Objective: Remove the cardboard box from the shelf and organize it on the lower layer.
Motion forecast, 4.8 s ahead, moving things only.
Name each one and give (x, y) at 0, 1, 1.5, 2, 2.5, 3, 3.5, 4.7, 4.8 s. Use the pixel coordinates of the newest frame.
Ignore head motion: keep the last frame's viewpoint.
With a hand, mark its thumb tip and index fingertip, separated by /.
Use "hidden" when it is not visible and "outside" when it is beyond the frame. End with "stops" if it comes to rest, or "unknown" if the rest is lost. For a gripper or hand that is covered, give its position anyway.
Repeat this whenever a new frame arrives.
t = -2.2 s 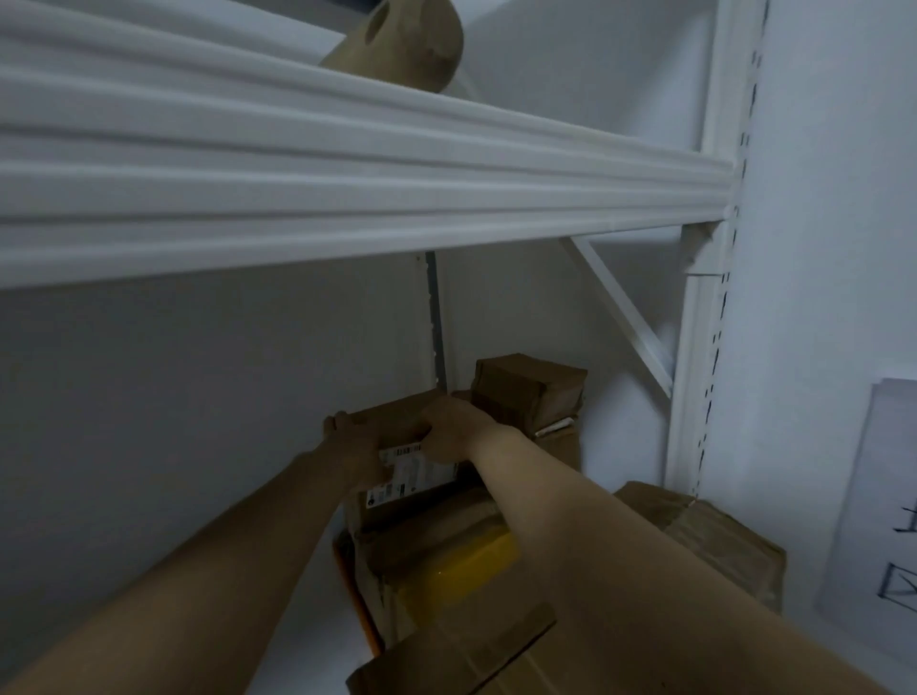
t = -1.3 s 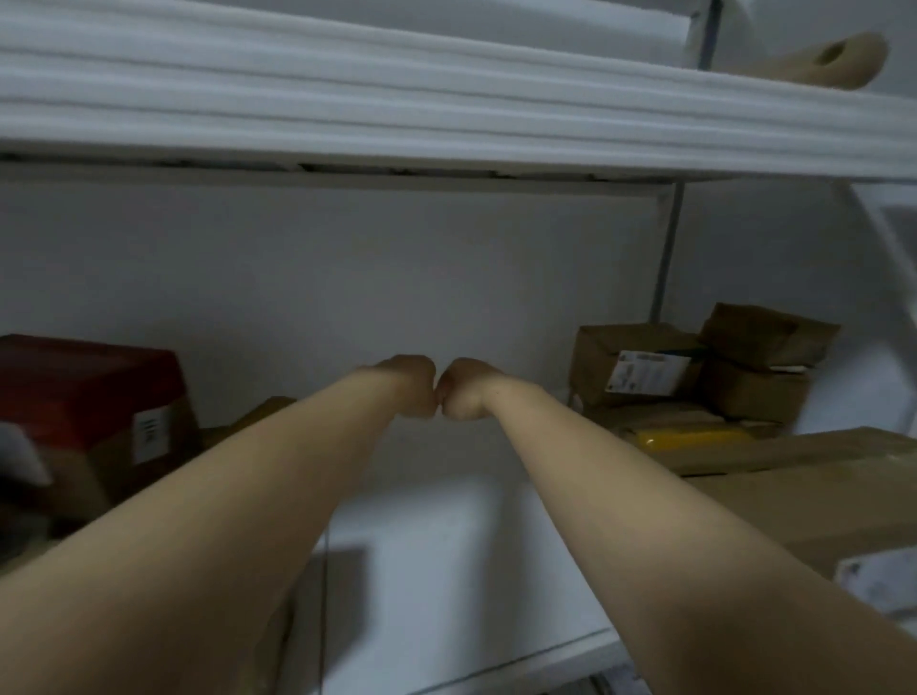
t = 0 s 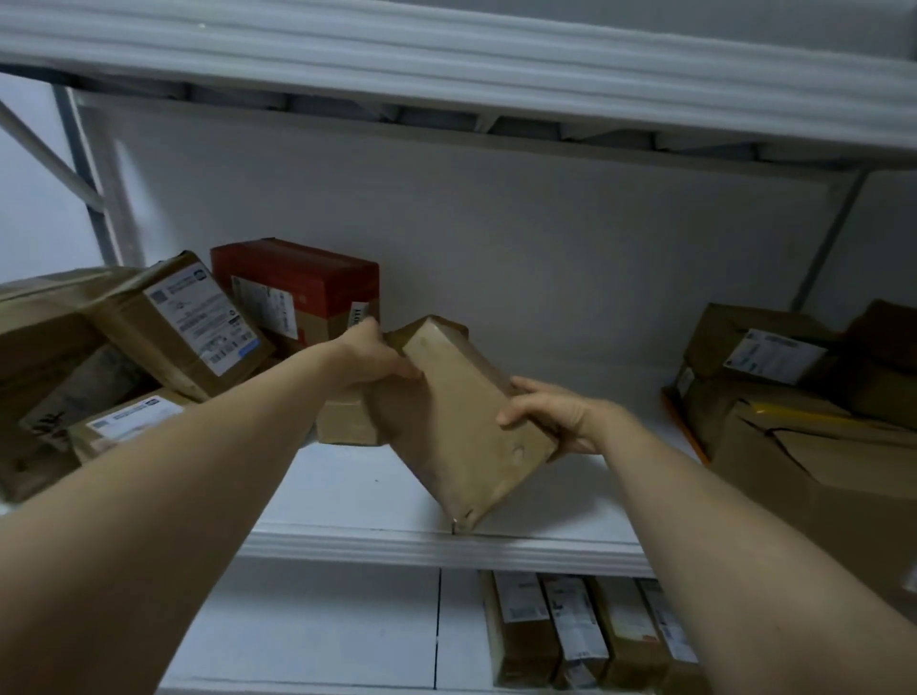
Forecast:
brown box with label marked 4432: (458, 423) (537, 398) (536, 403) (538, 356) (550, 336) (586, 309) (630, 287) (800, 347) (805, 347)
left hand: (425, 374)/(393, 336) (544, 415)/(500, 333) (552, 428)/(510, 326) (537, 345)/(470, 307) (516, 298)/(462, 256) (545, 379)/(600, 266) (630, 318)/(565, 227) (798, 354)/(712, 290) (803, 353)/(723, 295)
right hand: (493, 425)/(485, 391) (577, 360)/(628, 353) (550, 373)/(576, 352) (592, 327)/(603, 361) (581, 325)/(580, 360) (616, 282)/(602, 339) (695, 287)/(681, 324) (836, 363)/(838, 358) (831, 363)/(836, 357)

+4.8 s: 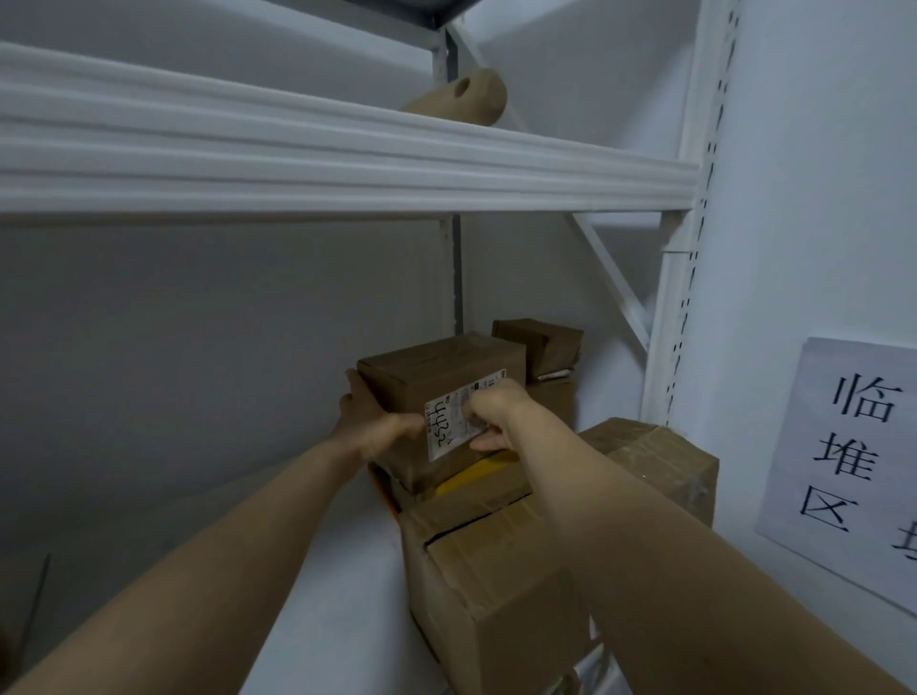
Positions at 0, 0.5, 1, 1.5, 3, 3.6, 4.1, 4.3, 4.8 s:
left hand: (430, 426)/(356, 366) (429, 421)/(380, 381) (345, 445)/(319, 408) outside outside outside outside outside outside
right hand: (467, 412)/(469, 403) (462, 411)/(464, 410) (382, 412)/(381, 425) (6, 600)/(16, 597) outside/(14, 567) outside outside outside (100, 581)/(37, 661)

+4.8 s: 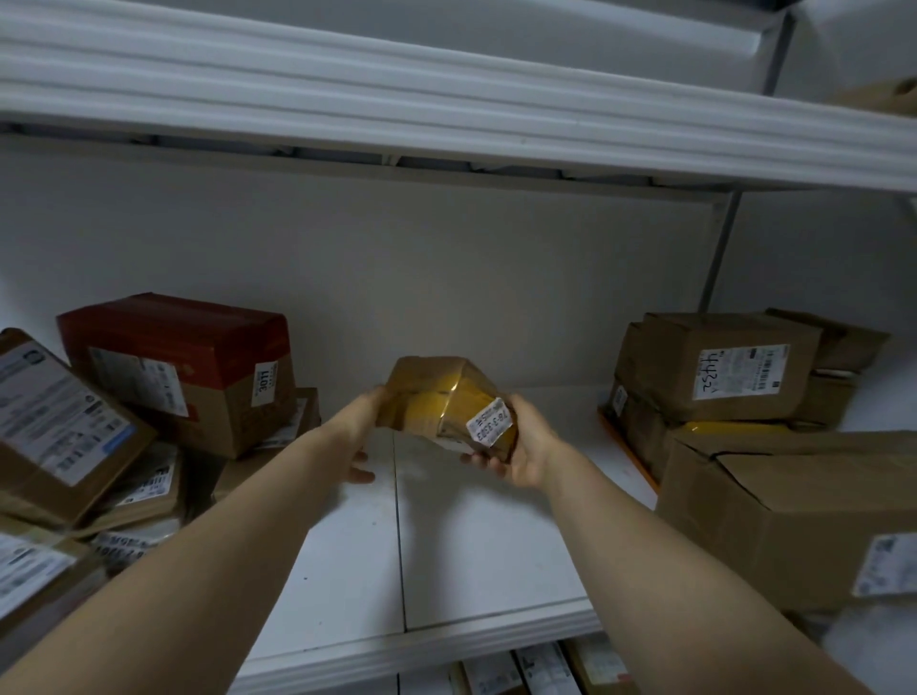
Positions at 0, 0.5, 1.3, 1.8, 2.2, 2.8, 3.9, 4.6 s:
small box with yellow tape: (447, 406) (459, 420) (444, 408) (445, 402) (437, 399) (438, 409) (615, 615) outside
left hand: (392, 388)/(377, 414) (427, 402)/(407, 411) (453, 384)/(398, 374) (397, 370)/(383, 367) (377, 363)/(374, 340) (425, 440)/(404, 393) (604, 630)/(570, 563) outside
right hand: (496, 401)/(469, 429) (514, 418)/(477, 453) (499, 409)/(459, 441) (501, 403)/(463, 436) (491, 400)/(454, 431) (489, 360)/(450, 403) (667, 680)/(677, 591) outside

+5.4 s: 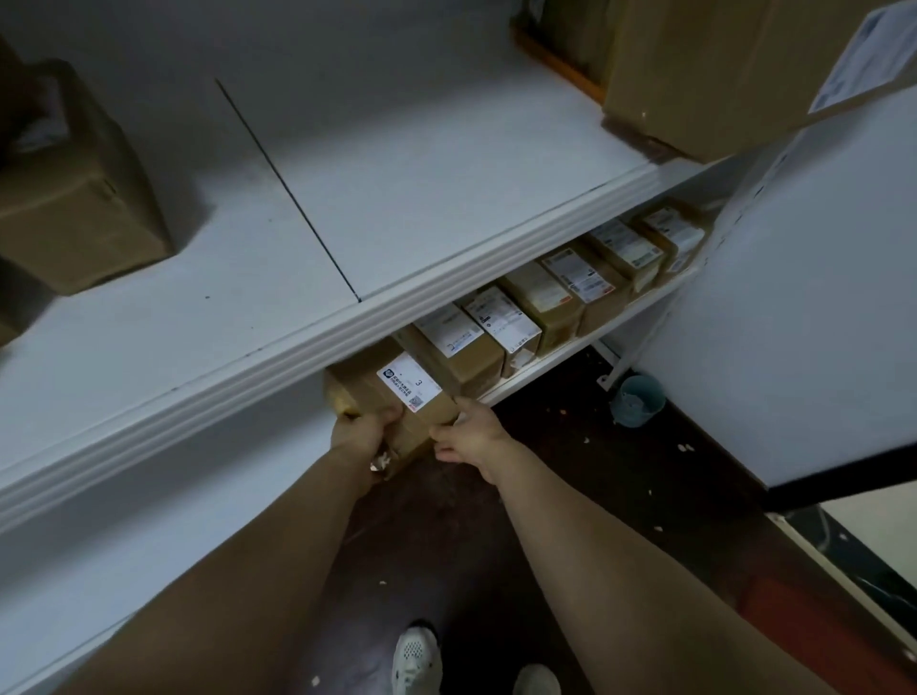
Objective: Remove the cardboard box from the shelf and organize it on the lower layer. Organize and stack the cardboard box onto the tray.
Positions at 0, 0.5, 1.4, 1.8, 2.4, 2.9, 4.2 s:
small box with yellow tape: (394, 394) (384, 377) (396, 372) (400, 371) (395, 391) stops
left hand: (405, 406)/(383, 413) (399, 400)/(357, 386) (388, 383)/(387, 374) (394, 389)/(374, 388) (454, 421)/(466, 420) (300, 287)/(313, 250) unknown
right hand: (429, 433)/(437, 405) (429, 421)/(428, 378) (403, 419)/(398, 386) (400, 423)/(399, 404) (470, 413)/(460, 410) (387, 285)/(331, 214) outside

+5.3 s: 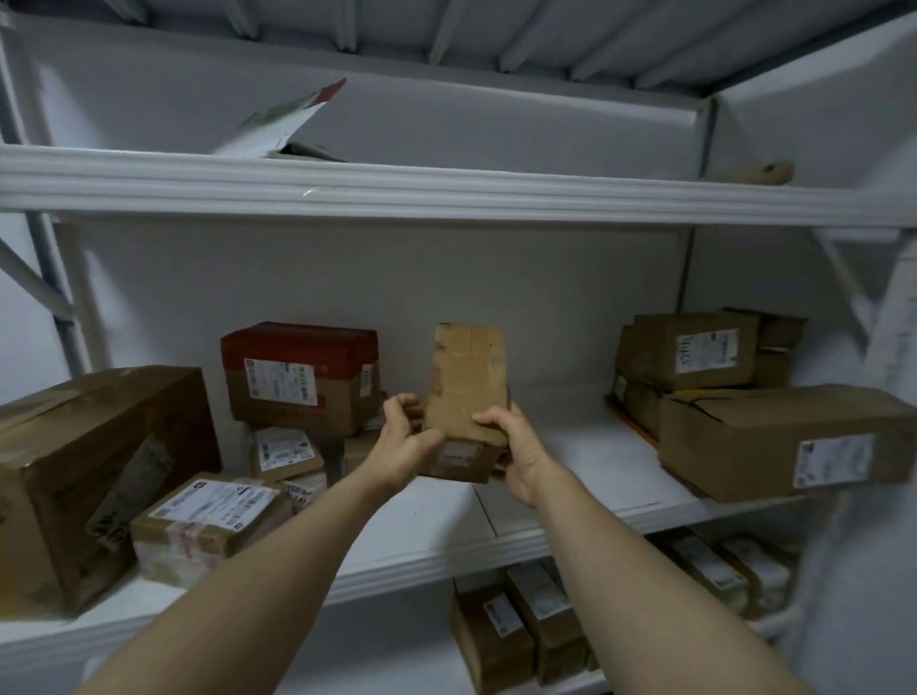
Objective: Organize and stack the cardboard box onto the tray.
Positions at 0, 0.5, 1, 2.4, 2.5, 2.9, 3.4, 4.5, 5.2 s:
flat brown box with large shipping label: (466, 401) (506, 427) (527, 425) (783, 328) (803, 319) (772, 281) (703, 269) (621, 290) (647, 308)
left hand: (453, 428)/(422, 397) (500, 419)/(476, 416) (553, 438)/(497, 411) (786, 348)/(754, 305) (808, 344)/(769, 300) (774, 311)/(752, 263) (729, 285)/(669, 252) (640, 285)/(585, 280) (637, 300)/(619, 295)
right hand: (467, 416)/(474, 393) (521, 458)/(506, 433) (558, 450)/(543, 449) (823, 306)/(811, 326) (838, 309)/(836, 317) (795, 286)/(801, 276) (744, 265)/(738, 253) (701, 309)/(702, 322) (705, 314)/(709, 324)

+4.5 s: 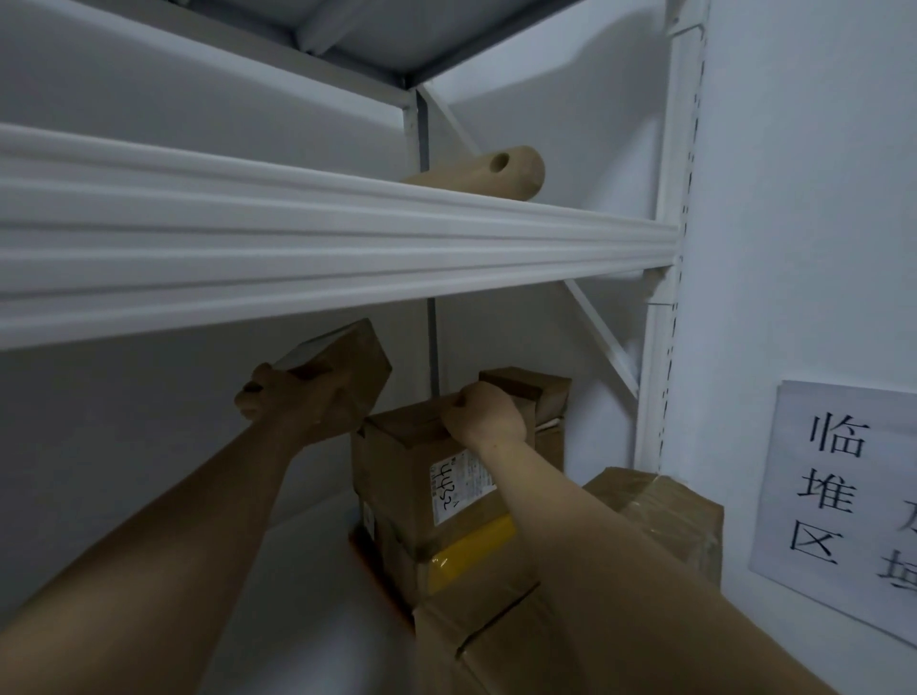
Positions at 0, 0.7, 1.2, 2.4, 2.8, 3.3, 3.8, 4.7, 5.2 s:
flat brown box with large shipping label: (322, 381) (375, 398) (399, 382) (393, 386) stops
long large cardboard box: (573, 588) (573, 588) (573, 588) (573, 588) (573, 588) (571, 610) (554, 587) (518, 596) (492, 604)
left hand: (349, 371)/(256, 370) (351, 394)/(328, 382) (364, 368)/(352, 374) (91, 596)/(127, 630) outside outside/(460, 606) (670, 645)/(624, 538) (576, 654)/(550, 581) (514, 668)/(504, 592)
right hand: (446, 402)/(452, 423) (453, 409)/(460, 430) (441, 414)/(452, 425) (120, 673)/(129, 658) outside/(154, 682) (714, 693)/(702, 653) (727, 643)/(652, 650) (608, 652)/(552, 660) (566, 672)/(508, 670)

